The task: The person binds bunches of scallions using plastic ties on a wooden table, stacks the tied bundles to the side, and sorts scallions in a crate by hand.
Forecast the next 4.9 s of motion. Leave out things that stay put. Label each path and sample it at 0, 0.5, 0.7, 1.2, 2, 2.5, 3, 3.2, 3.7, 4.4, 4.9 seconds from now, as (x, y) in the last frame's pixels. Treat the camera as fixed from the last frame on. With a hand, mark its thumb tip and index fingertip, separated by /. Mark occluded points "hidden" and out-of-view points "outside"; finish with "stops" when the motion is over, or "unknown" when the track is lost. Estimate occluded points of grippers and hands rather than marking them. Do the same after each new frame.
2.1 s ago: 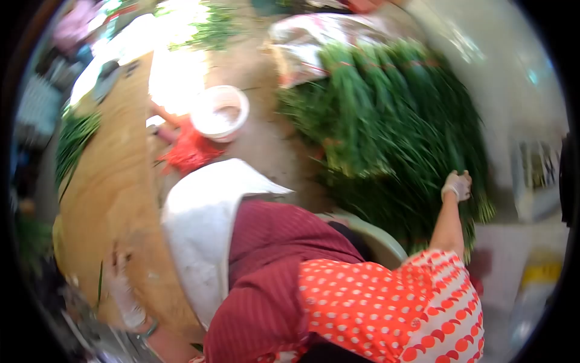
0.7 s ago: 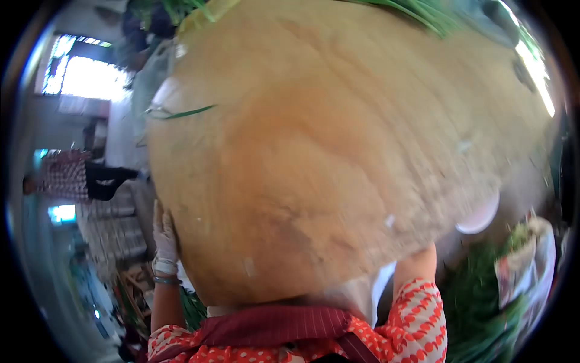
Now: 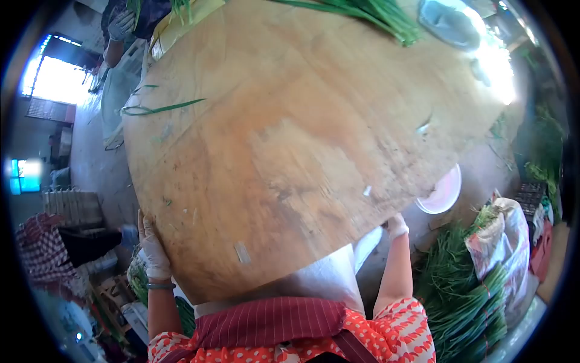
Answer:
red plastic tie: hidden (486, 160) (396, 123) (294, 149) stops
left hand: (146, 219)/(144, 208) (145, 239)/(144, 227) (149, 264)/(143, 254) (200, 307)/(202, 301) (199, 285)/(201, 276) (250, 312)/(254, 310) (208, 349)/(210, 343) (213, 356)/outside (226, 348)/(212, 354) (229, 348)/(219, 353) outside/(209, 360)
right hand: (383, 205)/(378, 204) (462, 182)/(459, 170) (341, 155)/(335, 153) (234, 239)/(221, 233) (174, 302)/(166, 293) (191, 308)/(187, 299) (188, 313)/(184, 306) stops

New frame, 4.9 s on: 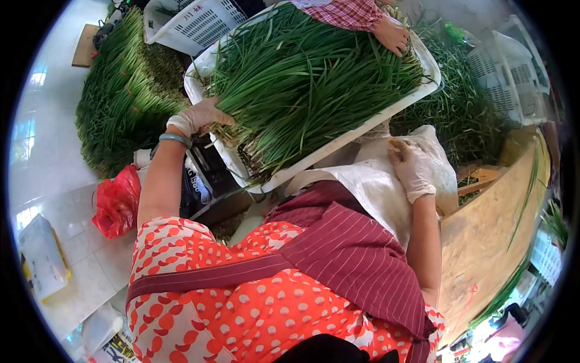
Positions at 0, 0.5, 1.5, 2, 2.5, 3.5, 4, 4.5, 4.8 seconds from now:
bunch of loose scallions: (272, 93) (273, 94) (299, 104) (272, 102) (317, 103) (314, 112) (325, 113) (311, 91) (329, 76)
left hand: (234, 124)/(227, 106) (234, 128)/(227, 111) (271, 166)/(280, 140) (272, 142)/(281, 131) (282, 162)/(273, 114) (282, 168)/(280, 122) (289, 160)/(279, 110) (266, 132)/(260, 90) (295, 144)/(294, 119)
right hand: (392, 150)/(393, 141) (379, 145)/(380, 135) (273, 137)/(272, 137) (253, 178)/(283, 147) (278, 187)/(295, 163) (296, 177)/(309, 171) (271, 166)/(270, 173) (337, 113)/(316, 96) (326, 106)/(311, 96)

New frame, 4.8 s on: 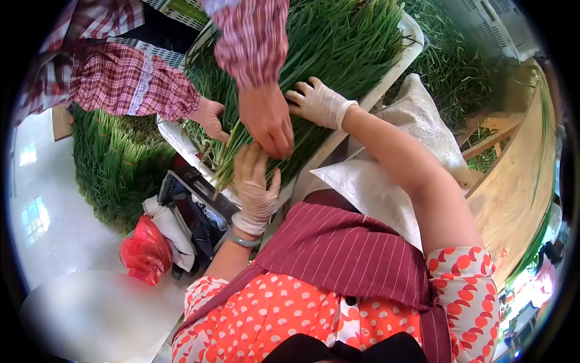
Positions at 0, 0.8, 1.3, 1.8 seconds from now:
left hand: (279, 171)/(268, 149) (213, 137)/(187, 110) (252, 145)/(240, 120) (290, 176)/(243, 140)
right hand: (303, 112)/(283, 106) (270, 80)/(271, 76) (310, 133)/(305, 128) (263, 128)/(263, 127)

